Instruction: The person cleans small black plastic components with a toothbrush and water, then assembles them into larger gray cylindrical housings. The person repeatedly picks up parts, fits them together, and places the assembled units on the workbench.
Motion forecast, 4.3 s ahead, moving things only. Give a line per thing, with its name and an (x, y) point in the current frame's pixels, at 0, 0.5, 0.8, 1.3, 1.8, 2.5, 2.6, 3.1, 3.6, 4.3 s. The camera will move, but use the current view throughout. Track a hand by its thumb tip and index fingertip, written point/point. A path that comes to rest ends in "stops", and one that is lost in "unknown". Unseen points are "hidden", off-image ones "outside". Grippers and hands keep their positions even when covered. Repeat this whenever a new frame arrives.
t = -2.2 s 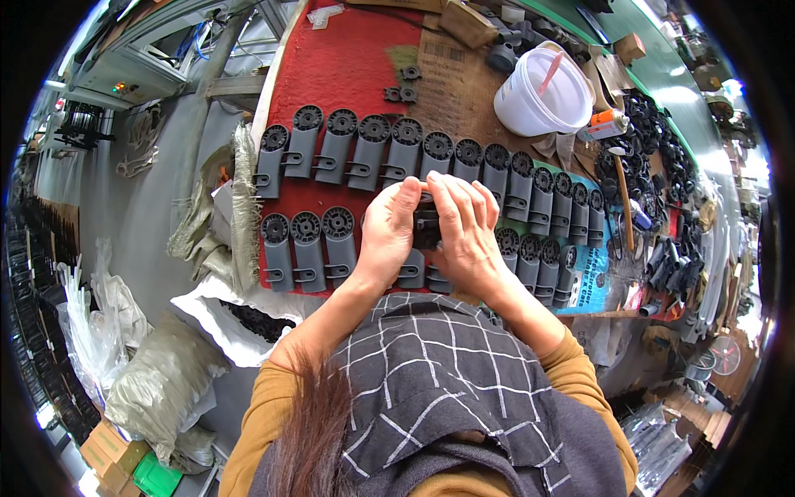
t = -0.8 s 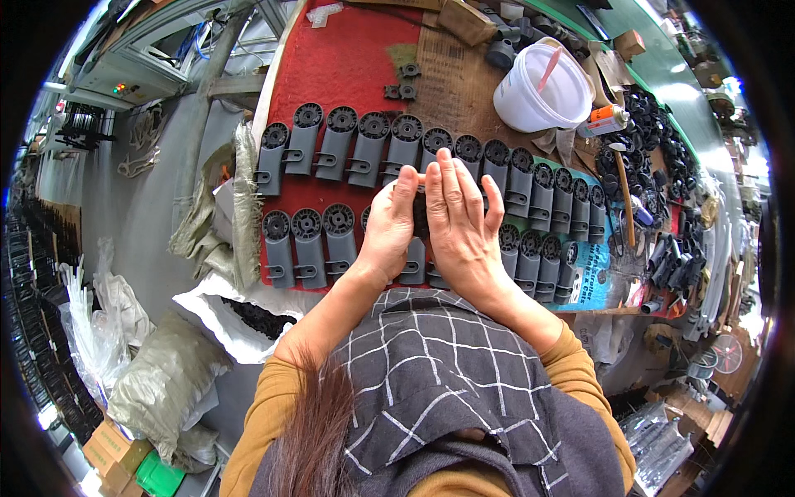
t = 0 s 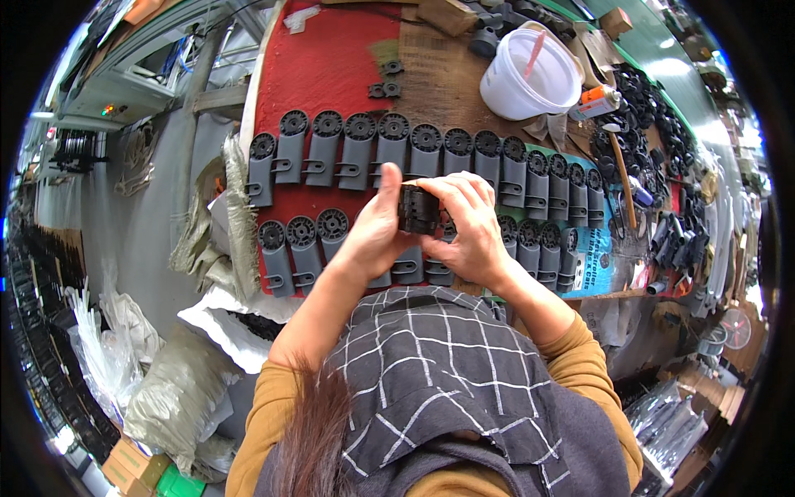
pink toothbrush: (534, 55) (534, 55) (533, 60) (542, 82) (561, 83) (499, 143) (476, 155) (481, 138) (480, 151) (486, 124)
large stack of black plastic components: (419, 210) (433, 196) (429, 180) (424, 172) (428, 147) (423, 125) (423, 129) (431, 150) (407, 126) (388, 118)
left hand: (382, 165)/(433, 191) (430, 229)/(429, 183) (431, 205)/(426, 171) (426, 194)/(419, 159) (433, 167)/(421, 135) (430, 149)/(409, 109) (428, 151)/(409, 111) (426, 167)/(419, 120) (417, 149)/(394, 110) (363, 117)/(398, 111)
right hand: (426, 235)/(424, 185) (441, 231)/(436, 171) (536, 70)/(533, 62) (551, 86)/(552, 87) (577, 102)/(570, 90) (523, 195)/(525, 158) (510, 201)/(508, 165) (500, 191)/(503, 155) (496, 200)/(501, 166) (490, 179)/(500, 142)

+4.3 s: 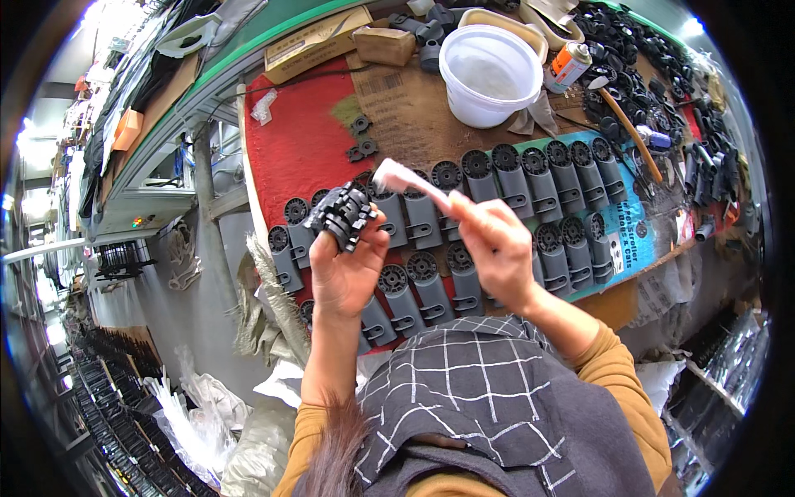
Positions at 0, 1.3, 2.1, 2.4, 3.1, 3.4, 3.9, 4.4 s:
pink toothbrush: (425, 188) (423, 196) (377, 178) (359, 180) (399, 199) (391, 220) (392, 204) (369, 193)
large stack of black plastic components: (342, 215) (355, 225) (379, 229) (361, 223) (349, 214) (337, 218) (339, 227) (371, 237)
left hand: (316, 230)/(352, 199) (328, 243)/(358, 209) (382, 251)/(375, 211) (363, 245)/(364, 213) (317, 221)/(358, 211) (316, 230)/(340, 213) (328, 243)/(342, 218) (378, 260)/(371, 224)
right hand: (460, 229)/(453, 192) (464, 223)/(453, 199) (385, 264)/(385, 217) (394, 243)/(385, 200) (438, 222)/(431, 192) (428, 239)/(419, 210) (425, 227)/(418, 201) (387, 260)/(385, 223)

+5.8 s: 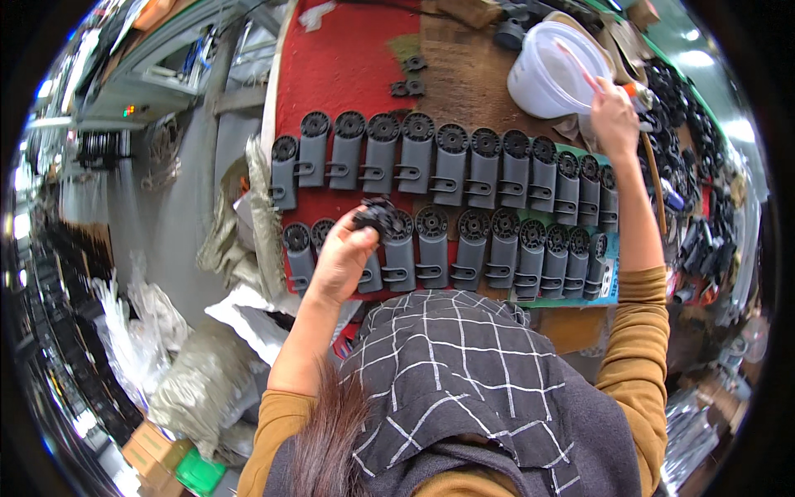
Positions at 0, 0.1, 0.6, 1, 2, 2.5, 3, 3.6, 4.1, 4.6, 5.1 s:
pink toothbrush: (581, 70) (575, 81) (548, 38) stops
large stack of black plastic components: (379, 220) (389, 246) (359, 262) (305, 287) (299, 278) (307, 272) (316, 267) (318, 260) (335, 258) (334, 256) (341, 250)
left hand: (369, 233)/(376, 208) (387, 257)/(392, 232) (358, 280)/(358, 247) (304, 298)/(301, 272) (298, 291)/(296, 265) (304, 285)/(302, 255) (316, 277)/(315, 254) (318, 271)/(317, 246) (335, 267)/(335, 247) (333, 265)/(335, 248) (342, 261)/(342, 239)
right hand: (595, 90)/(598, 79) (595, 87)/(600, 78) (387, 246)/(390, 241) (334, 236)/(349, 235) (343, 239)/(340, 228) (320, 262)/(323, 258) (375, 224)/(375, 218) (362, 235)/(360, 222) (405, 233)/(407, 226) (407, 234)/(404, 216) (401, 233)/(400, 215)

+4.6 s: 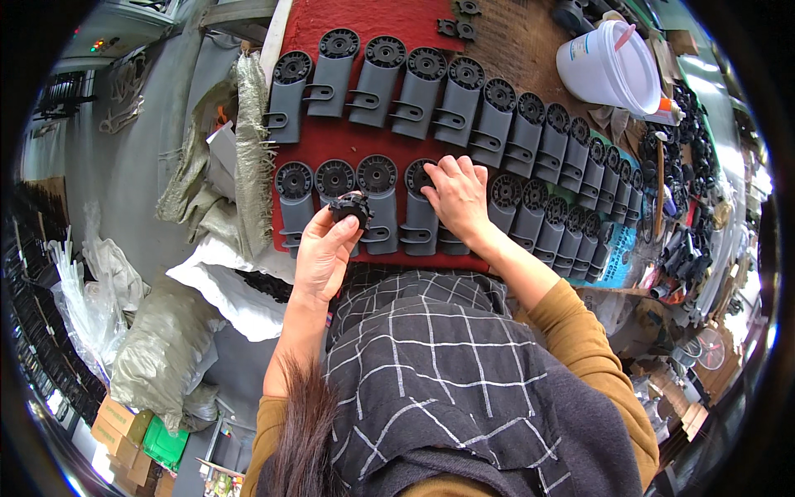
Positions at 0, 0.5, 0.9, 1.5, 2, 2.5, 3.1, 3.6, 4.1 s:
large stack of black plastic components: (350, 209) (364, 203) (386, 205) (384, 200) (389, 195) (441, 197) (438, 178) (477, 187) (476, 187)
left hand: (351, 221)/(351, 198) (366, 216)/(366, 188) (391, 214)/(391, 184) (385, 208)/(387, 183) (391, 203)/(393, 178) (441, 204)/(444, 179) (435, 184)/(437, 167) (476, 194)/(479, 174) (477, 191)/(478, 173)
right hand: (427, 190)/(428, 169) (423, 188)/(426, 167) (446, 204)/(449, 197) (458, 210)/(464, 187) (445, 219)/(460, 189) (460, 208)/(460, 202) (496, 212)/(500, 201) (493, 215)/(493, 198) (527, 204)/(529, 206)

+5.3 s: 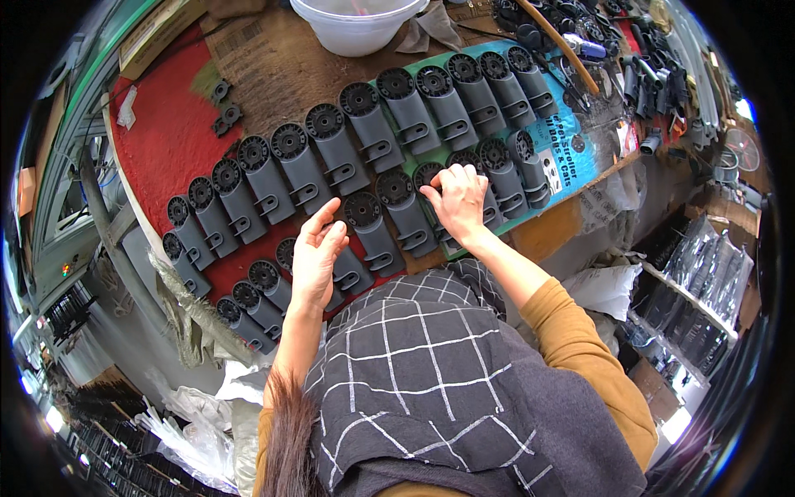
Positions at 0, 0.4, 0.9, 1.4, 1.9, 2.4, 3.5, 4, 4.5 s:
pink toothbrush: hidden outside outside outside outside hidden outside outside (347, 153)
small bunch of black plastic components: (224, 112) (224, 112) (224, 112) (231, 108) (221, 101) (273, 306) (256, 210) (266, 152) (279, 162)
left hand: (341, 225)/(335, 204) (325, 218)/(321, 197) (264, 189)/(260, 175) (241, 118)/(219, 122) (229, 104)/(213, 97) (284, 303)/(274, 287) (266, 213)/(252, 193) (281, 161)/(266, 138) (287, 174)/(265, 152)
right hand: (426, 190)/(437, 186) (429, 209)/(435, 187) (516, 151)/(528, 136) (513, 134)/(529, 120) (356, 146)/(349, 128) (213, 215)/(210, 210) outside (441, 10)/(436, 4) (391, 191)/(378, 149)

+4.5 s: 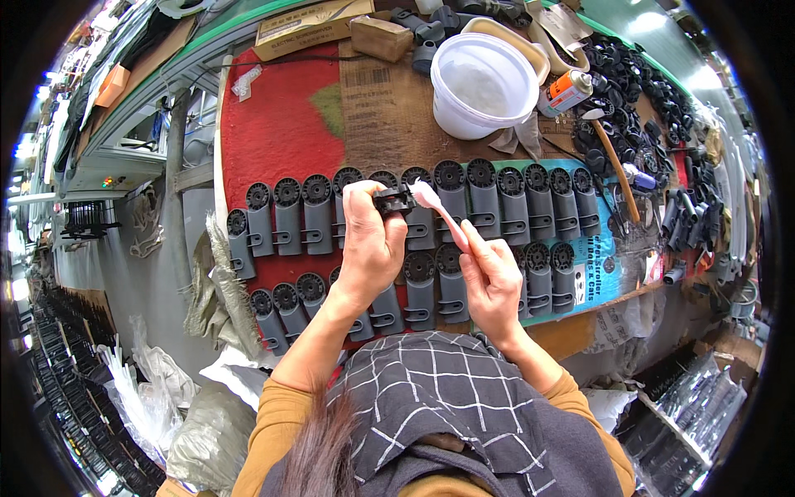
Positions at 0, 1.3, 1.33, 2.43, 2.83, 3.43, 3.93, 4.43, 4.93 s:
pink toothbrush: (445, 216) (441, 217) (438, 224) (422, 226) (436, 214) (501, 103) stops
small bunch of black plastic components: (394, 201) (392, 212) (387, 214) (390, 215) (383, 214) (416, 214) (427, 269) (421, 274) (430, 270)
left hand: (390, 212)/(381, 188) (394, 222)/(386, 200) (394, 223)/(384, 201) (390, 223)/(381, 198) (385, 220)/(376, 199) (411, 225)/(410, 195) (417, 274)/(419, 258) (412, 279)/(412, 263) (417, 277)/(419, 261)
right hand: (462, 257)/(466, 222) (457, 257)/(463, 224) (457, 256)/(463, 222) (452, 256)/(458, 224) (457, 249)/(462, 216) (491, 169)/(492, 164) (532, 278)/(537, 273) (517, 266)/(517, 252) (500, 283)/(507, 266)

